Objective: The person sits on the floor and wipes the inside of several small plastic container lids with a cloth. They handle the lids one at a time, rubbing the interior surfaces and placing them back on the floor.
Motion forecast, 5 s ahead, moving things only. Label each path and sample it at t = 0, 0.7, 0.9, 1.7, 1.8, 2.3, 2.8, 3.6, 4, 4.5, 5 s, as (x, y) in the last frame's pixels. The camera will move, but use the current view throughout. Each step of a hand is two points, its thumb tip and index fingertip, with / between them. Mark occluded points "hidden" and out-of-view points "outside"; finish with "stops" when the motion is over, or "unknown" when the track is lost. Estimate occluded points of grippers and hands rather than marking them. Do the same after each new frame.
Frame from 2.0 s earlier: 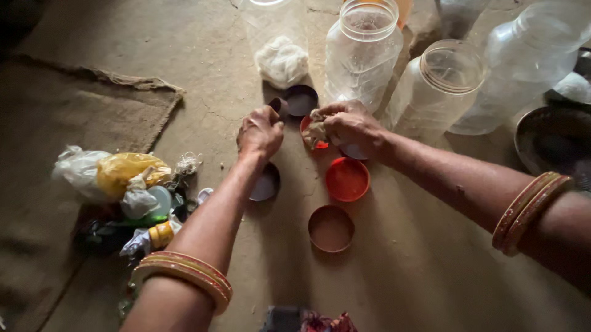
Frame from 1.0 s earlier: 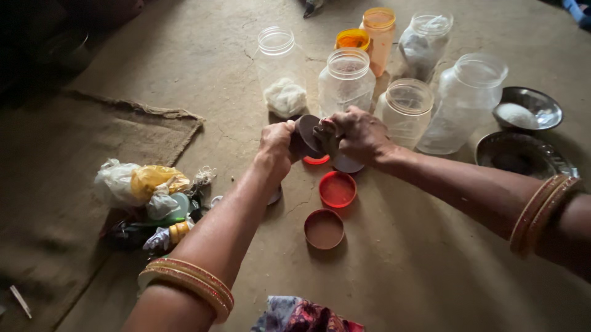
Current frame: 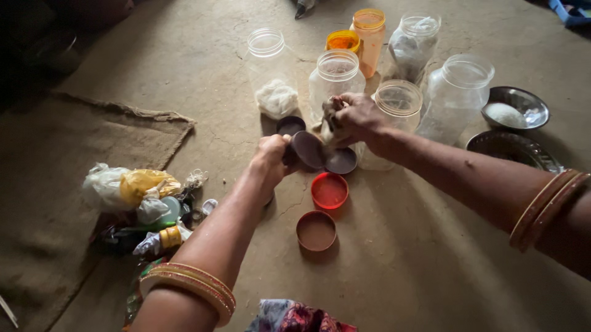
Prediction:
small beige cloth: (331, 129) (315, 136) (312, 128) (328, 130) (326, 134) (308, 128) (306, 135) (325, 128) (323, 134) (315, 113) (311, 130)
dark brown plastic lid: (306, 149) (300, 144) (298, 138) (308, 137) (302, 134) (310, 155) (297, 137) (321, 148) (318, 146) (314, 152) (307, 146)
left hand: (289, 139)/(296, 139) (289, 135)/(299, 130) (287, 132)/(299, 128) (290, 127)/(295, 124) (284, 124)/(291, 120) (305, 135)/(309, 136) (288, 121)/(294, 125) (326, 152)/(331, 139) (327, 156)/(332, 140) (316, 163)/(320, 143) (314, 157)/(317, 139)
right hand: (336, 119)/(329, 109) (316, 146)/(312, 129) (309, 146)/(313, 131) (333, 131)/(325, 117) (334, 138)/(324, 121) (310, 140)/(303, 123) (312, 152)/(306, 129) (322, 123)/(318, 119) (325, 132)/(317, 126) (325, 100)/(319, 98) (315, 141)/(304, 123)

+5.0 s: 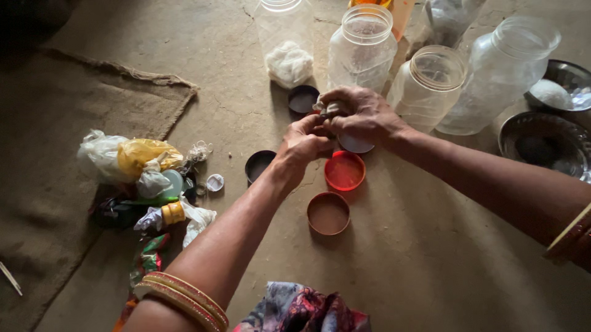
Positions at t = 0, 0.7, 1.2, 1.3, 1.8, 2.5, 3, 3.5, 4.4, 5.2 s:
small beige cloth: (331, 109) (357, 109) (341, 90) (342, 92) (336, 101) (349, 104) (345, 126) (324, 116) (340, 120) (328, 125)
dark brown plastic lid: (325, 126) (333, 117) (338, 123) (337, 125) (331, 124) (328, 123) (310, 106) (316, 122) (320, 134) (319, 136)
left hand: (332, 139)/(337, 119) (323, 138)/(327, 115) (334, 153)/(346, 131) (330, 155)/(344, 133) (332, 135)/(334, 123) (322, 125)/(321, 119) (303, 111)/(290, 104) (315, 120)/(311, 118) (310, 122)/(313, 120) (298, 94)/(326, 109)
right hand: (335, 122)/(324, 101) (356, 94)/(347, 102) (345, 91)/(345, 92) (339, 90)/(339, 91) (324, 109)/(333, 101) (348, 101)/(342, 102) (333, 121)/(334, 123) (342, 125)/(324, 96) (345, 110)/(343, 109) (326, 124)/(326, 108)

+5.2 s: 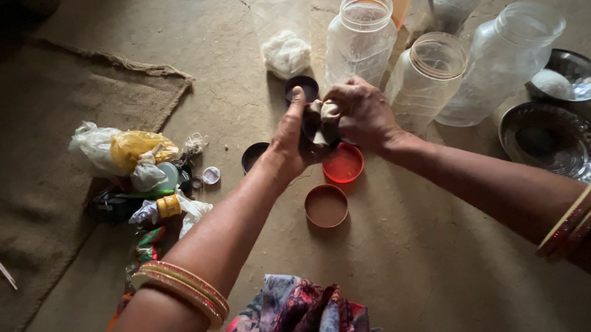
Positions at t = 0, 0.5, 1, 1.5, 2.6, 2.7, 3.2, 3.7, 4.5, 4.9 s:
small beige cloth: (326, 118) (308, 127) (317, 126) (327, 123) (309, 112) (309, 116) (320, 127) (326, 119) (323, 112) (323, 105)
dark brown plastic lid: (317, 129) (305, 122) (315, 138) (317, 126) (309, 130) (310, 130) (319, 137) (314, 124) (318, 121) (325, 126)
left hand: (296, 86)/(324, 103) (281, 87)/(320, 106) (300, 91)/(333, 107) (299, 89)/(325, 106) (284, 90)/(319, 101) (287, 90)/(322, 103) (300, 91)/(331, 104) (292, 85)/(317, 101) (302, 77)/(339, 100) (306, 84)/(337, 101)
right hand: (324, 117)/(325, 101) (319, 146)/(305, 134) (322, 123)/(311, 108) (325, 130)/(326, 122) (314, 148)/(295, 115) (324, 144)/(301, 114) (324, 120)/(313, 100) (324, 129)/(324, 124) (323, 120)/(320, 114) (329, 98)/(326, 90)

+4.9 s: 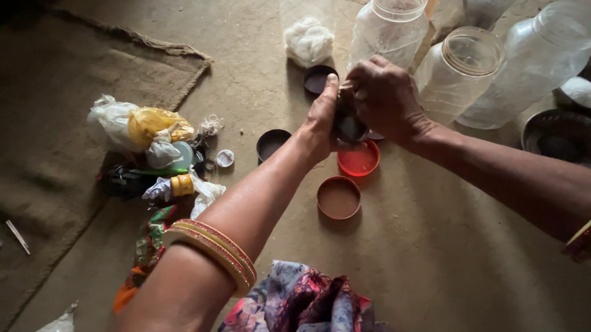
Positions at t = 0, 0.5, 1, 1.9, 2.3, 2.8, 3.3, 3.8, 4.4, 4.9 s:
small beige cloth: (348, 95) (350, 108) (344, 101) (345, 106) (340, 98) (340, 93) (345, 99) (333, 101) (318, 105) (318, 104)
dark brown plastic lid: (346, 118) (340, 110) (341, 112) (334, 107) (339, 112) (337, 113) (335, 116) (312, 106) (295, 108) (289, 113)
left hand: (332, 74)/(360, 93) (325, 71)/(348, 91) (323, 71)/(350, 86) (315, 72)/(335, 89) (318, 74)/(342, 86) (317, 72)/(347, 89) (325, 77)/(346, 97) (298, 72)/(322, 85) (292, 90)/(297, 100) (281, 114)/(277, 107)
right hand: (355, 88)/(352, 80) (349, 118)/(351, 113) (346, 89)/(348, 85) (342, 112)/(344, 100) (337, 92)/(341, 86) (349, 92)/(344, 82) (346, 104)/(348, 92) (337, 93)/(337, 97) (317, 99)/(312, 97) (317, 98)/(314, 97)

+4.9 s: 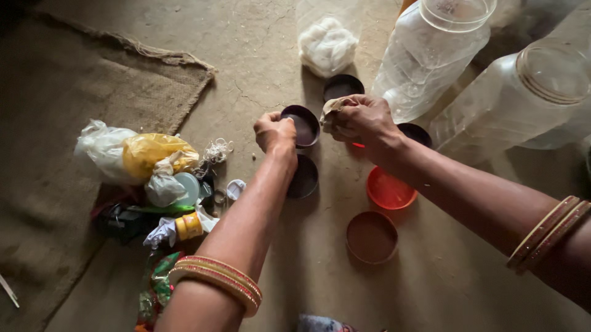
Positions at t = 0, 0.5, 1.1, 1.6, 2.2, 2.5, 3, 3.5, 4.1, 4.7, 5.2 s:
small beige cloth: (336, 119) (333, 116) (350, 93) (356, 106) (378, 115) (374, 120) (380, 113) (379, 129) (388, 136) (386, 129) (391, 137)
red plastic lid: (357, 142) (357, 142) (357, 142) (357, 142) (357, 142) (361, 120) (368, 109) (376, 142) (381, 148) (394, 157) (380, 140)
left hand: (289, 125)/(283, 116) (283, 111)/(277, 101) (352, 97)/(354, 106) (355, 101)/(357, 100) (351, 149)/(355, 131) (365, 147)/(364, 134) (353, 113)/(352, 115) (355, 114)/(360, 114) (348, 117)/(355, 121) (361, 121)/(366, 129) (342, 112)/(351, 116)
right hand: (335, 112)/(332, 111) (330, 111)/(326, 115) (358, 98)/(355, 92) (365, 104)/(350, 107) (388, 112)/(385, 100) (390, 115)/(371, 114) (391, 109)/(380, 113) (387, 141)/(380, 119) (405, 150)/(383, 125) (397, 141)/(381, 117) (393, 146)/(385, 126)

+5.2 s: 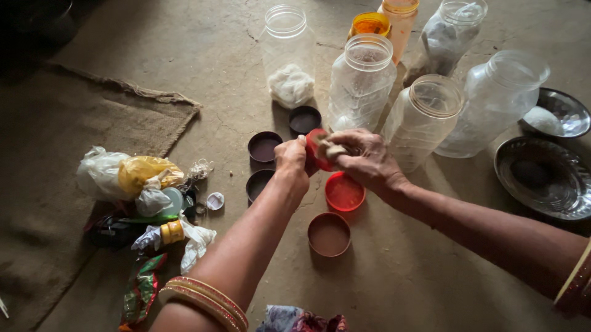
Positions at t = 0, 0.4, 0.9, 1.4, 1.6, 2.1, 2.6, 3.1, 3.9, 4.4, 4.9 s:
small beige cloth: (331, 148) (332, 146) (330, 150) (332, 137) (337, 139) (325, 153) (344, 131) (330, 151) (360, 135) (342, 136) (336, 132)
red plastic lid: (320, 150) (321, 153) (328, 165) (335, 165) (334, 162) (316, 148) (333, 155) (323, 153) (332, 149) (339, 166) (330, 159)
left hand: (302, 136)/(309, 139) (303, 138)/(312, 140) (314, 144)/(319, 149) (322, 145)/(326, 148) (319, 139)/(324, 145) (301, 133)/(308, 137) (315, 134)/(325, 139) (313, 132)/(320, 139) (314, 133)/(321, 139) (343, 158)/(344, 151) (325, 153)/(328, 145)
right hand: (333, 155)/(326, 141) (343, 152)/(339, 146) (330, 155)/(324, 144) (324, 139)/(333, 137) (341, 141)/(334, 137) (327, 161)/(320, 150) (355, 134)/(348, 118) (332, 157)/(329, 141) (359, 125)/(355, 131) (348, 128)/(343, 120) (345, 125)/(343, 120)

